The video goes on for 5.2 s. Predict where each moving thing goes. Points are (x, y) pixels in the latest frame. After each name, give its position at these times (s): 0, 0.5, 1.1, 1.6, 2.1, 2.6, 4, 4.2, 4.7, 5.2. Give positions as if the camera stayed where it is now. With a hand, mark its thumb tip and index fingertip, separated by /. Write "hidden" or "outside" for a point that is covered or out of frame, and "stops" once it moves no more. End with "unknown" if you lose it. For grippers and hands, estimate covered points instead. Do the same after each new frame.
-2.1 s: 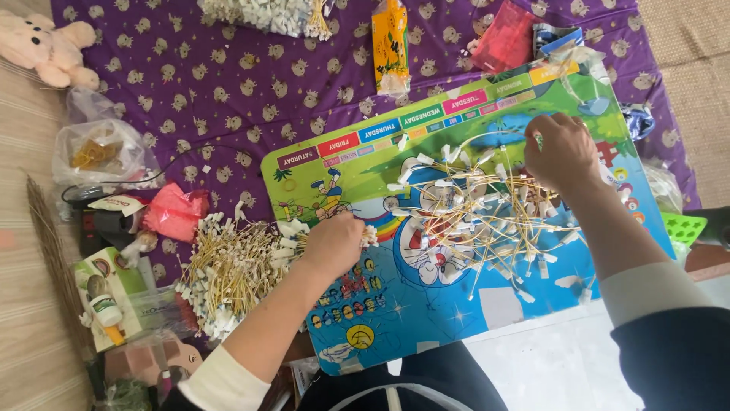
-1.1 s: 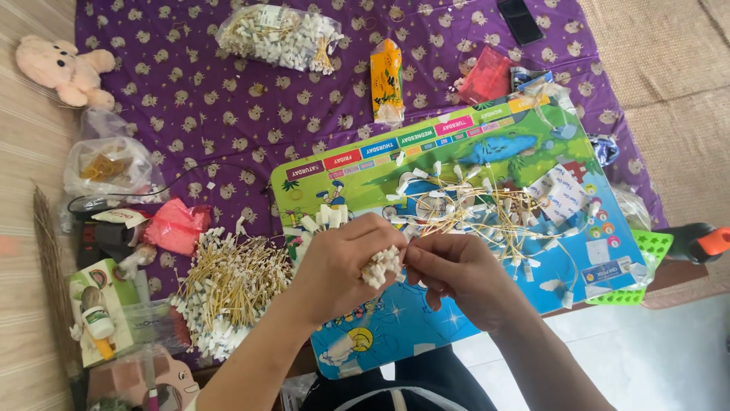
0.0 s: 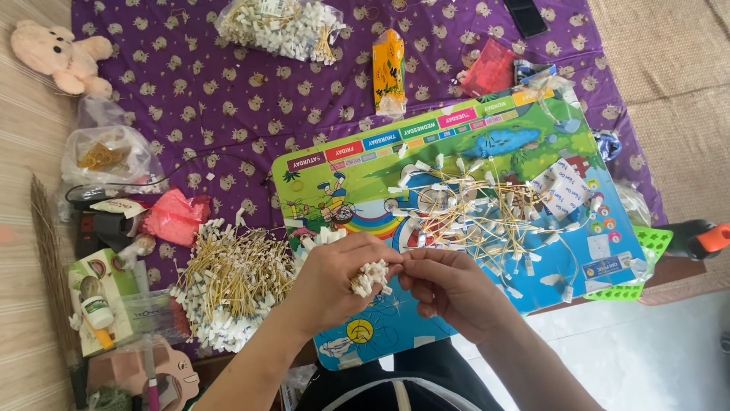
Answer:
bundle of yellow wires with white connectors: (349, 263) (354, 267) (356, 270) (367, 282) (293, 247) (321, 251) (365, 264) (367, 270) (365, 263) (376, 273)
yellow wire with white connectors: (397, 263) (399, 270) (401, 274) (389, 282) hidden hidden hidden hidden hidden hidden
yellow wire with white connectors: hidden hidden hidden hidden hidden (511, 242) (405, 249) (409, 257) (407, 260) (400, 268)
left hand: (384, 280)/(400, 257) (387, 285)/(400, 270) (390, 288)/(405, 271) (391, 283)/(398, 270) (321, 229)/(331, 234) (353, 258)/(350, 255) (401, 252)/(409, 241) (401, 260)/(413, 248) (402, 265)/(415, 252) (400, 275)/(409, 264)
right hand: (405, 262)/(394, 268) (412, 277)/(401, 266) (410, 273)/(402, 278) (394, 276)/(389, 280) (524, 251)/(526, 244) (515, 230)/(517, 222) (416, 249)/(402, 254) (419, 259)/(416, 228) (415, 259)/(401, 261) (409, 268)/(397, 266)

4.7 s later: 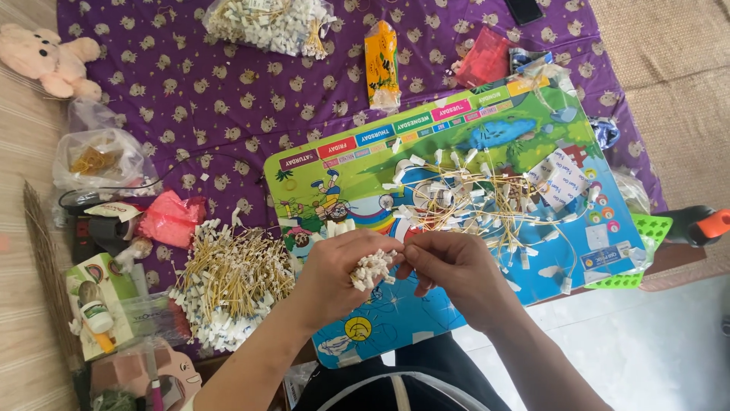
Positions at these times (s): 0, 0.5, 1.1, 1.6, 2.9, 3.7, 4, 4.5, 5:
bundle of yellow wires with white connectors: (356, 258) (368, 268) (323, 238) (322, 232) (346, 243) (361, 266) (326, 248) (326, 242) (360, 242)
yellow wire with white connectors: hidden hidden (501, 195) (429, 220) (392, 247) (389, 257) hidden hidden hidden
yellow wire with white connectors: hidden hidden hidden hidden hidden hidden hidden (470, 195) (398, 235)
left hand: (394, 259)/(406, 245) (393, 269)/(401, 257) (351, 242)/(352, 239) (364, 237)/(346, 237) (382, 254)/(395, 237) (388, 259)/(394, 248) (367, 244)/(369, 234) (352, 242)/(353, 245) (391, 240)/(390, 229)
right hand: (408, 252)/(393, 255) (402, 262)/(390, 260) (514, 193)/(513, 186) (433, 223)/(434, 219) (400, 248)/(393, 248) (394, 255)/(387, 257) (465, 200)/(462, 190) (481, 193)/(479, 190) (407, 232)/(404, 231)

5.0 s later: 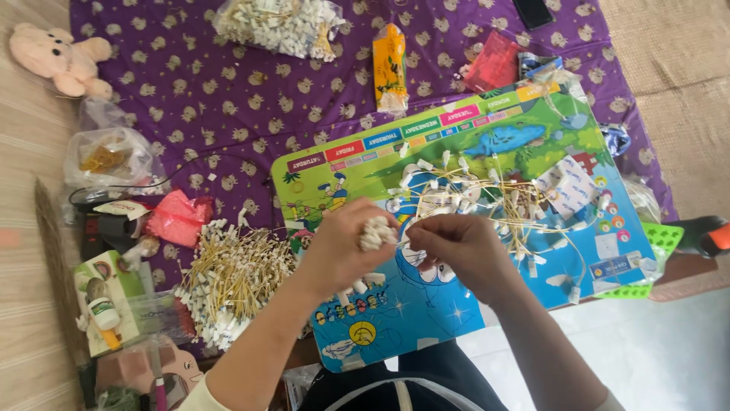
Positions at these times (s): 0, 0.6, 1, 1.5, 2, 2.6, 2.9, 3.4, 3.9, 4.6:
bundle of yellow wires with white connectors: (365, 245) (371, 255) (376, 259) (370, 263) (279, 235) (322, 243) (332, 244) (350, 250) (351, 273) (354, 266)
yellow wire with white connectors: (404, 240) (413, 246) (413, 245) (399, 258) hidden hidden hidden hidden hidden hidden
yellow wire with white connectors: hidden hidden hidden hidden hidden (531, 211) (471, 225) (397, 241) (397, 260) (400, 257)
left hand: (396, 244)/(395, 233) (408, 249)/(420, 235) (400, 249)/(418, 232) (398, 254)/(405, 240) (307, 220)/(309, 220) (349, 243)/(347, 246) (367, 253)/(361, 238) (388, 251)/(401, 235) (385, 265)/(396, 250) (386, 268)/(403, 246)
right hand: (413, 236)/(409, 236) (427, 246)/(423, 219) (419, 245)/(409, 244) (412, 252)/(399, 250) (543, 217)/(538, 209) (538, 202)/(541, 199) (477, 217)/(471, 211) (404, 241)/(395, 242) (411, 266)/(405, 230) (409, 257)/(397, 257)

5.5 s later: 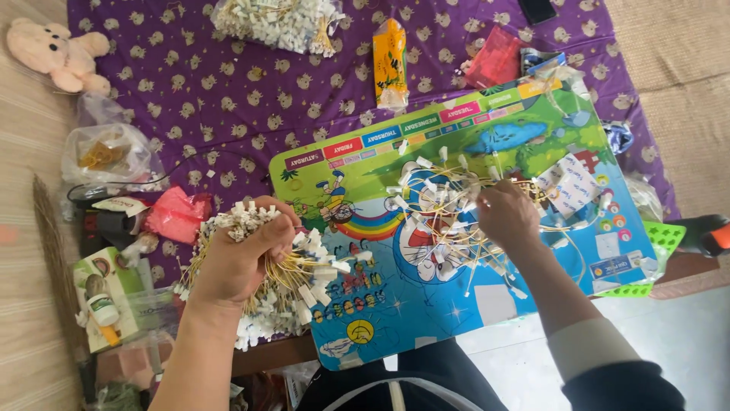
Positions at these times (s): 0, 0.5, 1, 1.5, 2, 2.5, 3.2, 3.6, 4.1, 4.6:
bundle of yellow wires with white connectors: (271, 247) (289, 231) (304, 225) (330, 230) (345, 238) (309, 220) (328, 255) (329, 259) (330, 291) (329, 310)
yellow wire with white connectors: (474, 205) (408, 227) (387, 237) (395, 236) (398, 255) (466, 249) (433, 280) (400, 257) (365, 271) (377, 279)
left hand: (286, 218)/(297, 220) (285, 195)/(290, 201) (304, 193)/(310, 197) (316, 186)/(330, 197) (349, 189)/(359, 198) (348, 182)/(333, 188) (356, 260)/(355, 258) (355, 252)/(354, 255) (363, 283)/(369, 266) (367, 293)/(375, 278)
right hand: (482, 201)/(476, 205) (431, 220)/(420, 211) (400, 243)/(386, 238) (400, 231)/(398, 238) (404, 253)/(393, 254) (466, 241)/(459, 239) (441, 244)/(440, 208) (408, 259)/(401, 247) (371, 275)/(362, 271) (393, 274)/(377, 263)

